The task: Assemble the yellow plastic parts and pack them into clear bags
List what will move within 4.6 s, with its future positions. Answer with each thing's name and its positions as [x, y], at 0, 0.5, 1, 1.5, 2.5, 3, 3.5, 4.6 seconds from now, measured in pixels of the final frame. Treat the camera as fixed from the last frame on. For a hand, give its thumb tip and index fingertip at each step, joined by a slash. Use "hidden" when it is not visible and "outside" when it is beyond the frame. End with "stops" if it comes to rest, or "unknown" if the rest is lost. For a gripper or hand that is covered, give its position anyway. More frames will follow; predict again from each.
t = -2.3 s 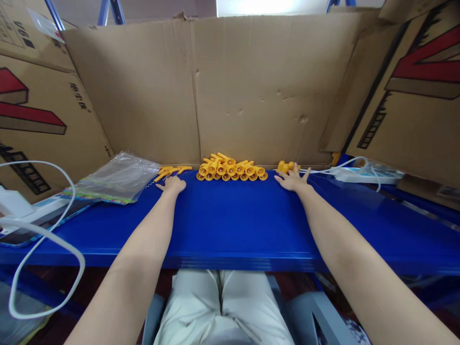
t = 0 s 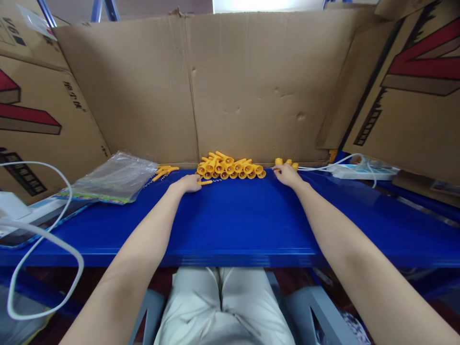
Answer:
yellow T-handle corkscrew: [205, 182] [210, 176] [209, 174] [218, 182] stops
yellow plastic bell-shaped sleeve: hidden [252, 157] [235, 171] [230, 179] stops
left hand: [198, 188]/[201, 185] [205, 180]/[206, 176] [207, 177]/[205, 173] [215, 185]/[215, 178] [213, 188]/[212, 187] [214, 190]/[212, 189] [217, 191]/[212, 191] [213, 185]/[211, 182]
right hand: [275, 170]/[272, 169] [252, 162]/[247, 145] [238, 174]/[229, 167] [233, 180]/[223, 175] [234, 186]/[227, 180] [232, 187]/[222, 184] [231, 188]/[223, 183] [230, 186]/[224, 179]

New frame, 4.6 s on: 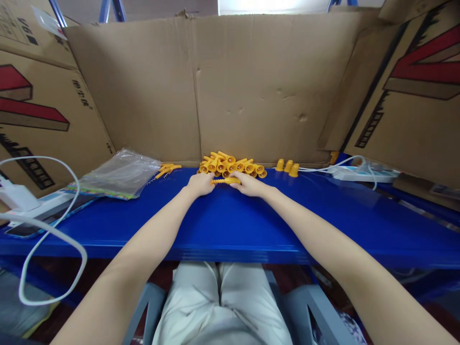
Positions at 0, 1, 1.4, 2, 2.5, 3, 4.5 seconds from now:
right hand: [231, 185]/[226, 178] [235, 184]/[235, 177] [233, 176]/[236, 179] [231, 185]/[236, 179] [232, 169]/[235, 185] [232, 174]/[234, 183] [231, 173]/[234, 185]

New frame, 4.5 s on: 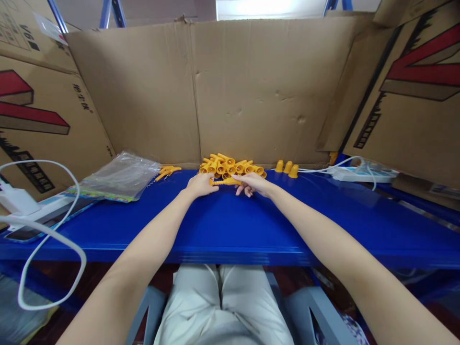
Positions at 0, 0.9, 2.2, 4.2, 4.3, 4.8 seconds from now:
right hand: [231, 174]/[234, 186] [230, 183]/[233, 186] [230, 185]/[234, 189] unknown

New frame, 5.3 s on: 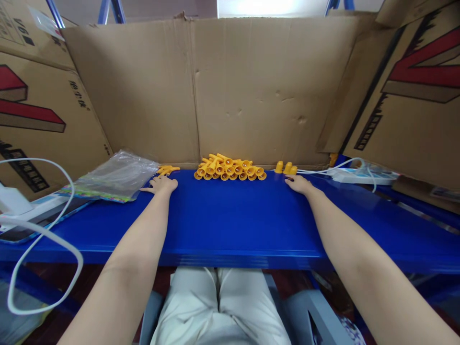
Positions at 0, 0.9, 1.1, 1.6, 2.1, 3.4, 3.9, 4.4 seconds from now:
yellow T-handle corkscrew: hidden [182, 177] [184, 175] [185, 168] [201, 172] [211, 182] [217, 185] [216, 183]
yellow plastic bell-shaped sleeve: [293, 172] [293, 172] [293, 172] [292, 167] [260, 157] [238, 180] [235, 182] [234, 181]
left hand: [174, 180]/[162, 176] [184, 167]/[182, 169] [190, 175]/[184, 177] [188, 170]/[186, 170] [203, 175]/[203, 171] [206, 186]/[207, 184] [216, 188]/[216, 186] [215, 187]/[215, 184]
right hand: [285, 179]/[285, 176] [284, 179]/[285, 174] [285, 179]/[285, 175] [289, 169]/[287, 165] [258, 161]/[260, 152] [239, 184]/[234, 177] [233, 187]/[228, 180] [235, 189]/[233, 177]

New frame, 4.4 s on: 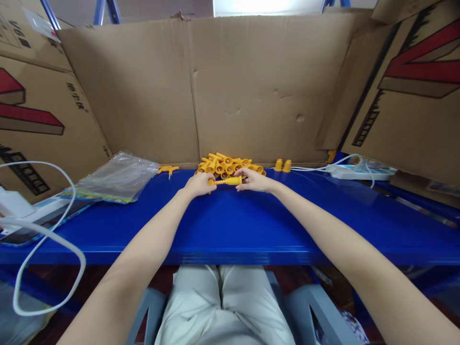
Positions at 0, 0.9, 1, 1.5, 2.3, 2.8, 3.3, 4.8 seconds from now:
yellow T-handle corkscrew: [216, 182] [217, 182] [217, 182] [220, 181] [220, 182] [220, 182] [220, 182] [236, 151]
yellow plastic bell-shaped sleeve: [234, 180] [233, 179] [234, 180] [238, 181] [239, 180] [239, 180] [239, 181] [243, 155]
left hand: [215, 186]/[215, 184] [217, 187]/[217, 186] [217, 186]/[216, 185] [219, 184]/[220, 179] [225, 185]/[218, 183] [226, 186]/[219, 183] [224, 187]/[217, 183] [219, 185]/[218, 187]
right hand: [234, 188]/[232, 176] [233, 184]/[232, 180] [233, 186]/[233, 183] [232, 181]/[237, 186] [235, 186]/[235, 178] [236, 186]/[235, 180] [236, 187]/[235, 181] [243, 157]/[243, 153]

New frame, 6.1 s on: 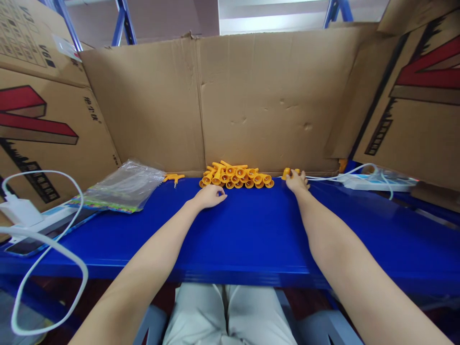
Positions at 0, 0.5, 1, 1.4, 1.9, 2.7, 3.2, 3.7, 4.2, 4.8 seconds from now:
yellow T-handle corkscrew: [176, 178] [176, 178] [179, 179] [192, 192] [191, 194] [205, 199] [221, 199] [222, 197] stops
yellow plastic bell-shaped sleeve: [297, 172] [297, 174] [300, 175] [300, 175] [300, 176] [304, 180] [294, 157] [248, 187] [248, 187] [240, 193]
left hand: [226, 196]/[225, 198] [188, 186]/[181, 181] [192, 189]/[187, 188] [201, 183]/[198, 187] [193, 188]/[190, 182] [202, 197]/[204, 192] [218, 201]/[215, 200] stops
right hand: [287, 175]/[291, 170] [286, 177]/[289, 174] [292, 177]/[292, 178] [290, 179]/[291, 177] [289, 184]/[293, 182] [294, 188]/[294, 184] [285, 163]/[286, 160] [251, 191]/[245, 187] [252, 190]/[247, 186] [244, 195]/[235, 189]

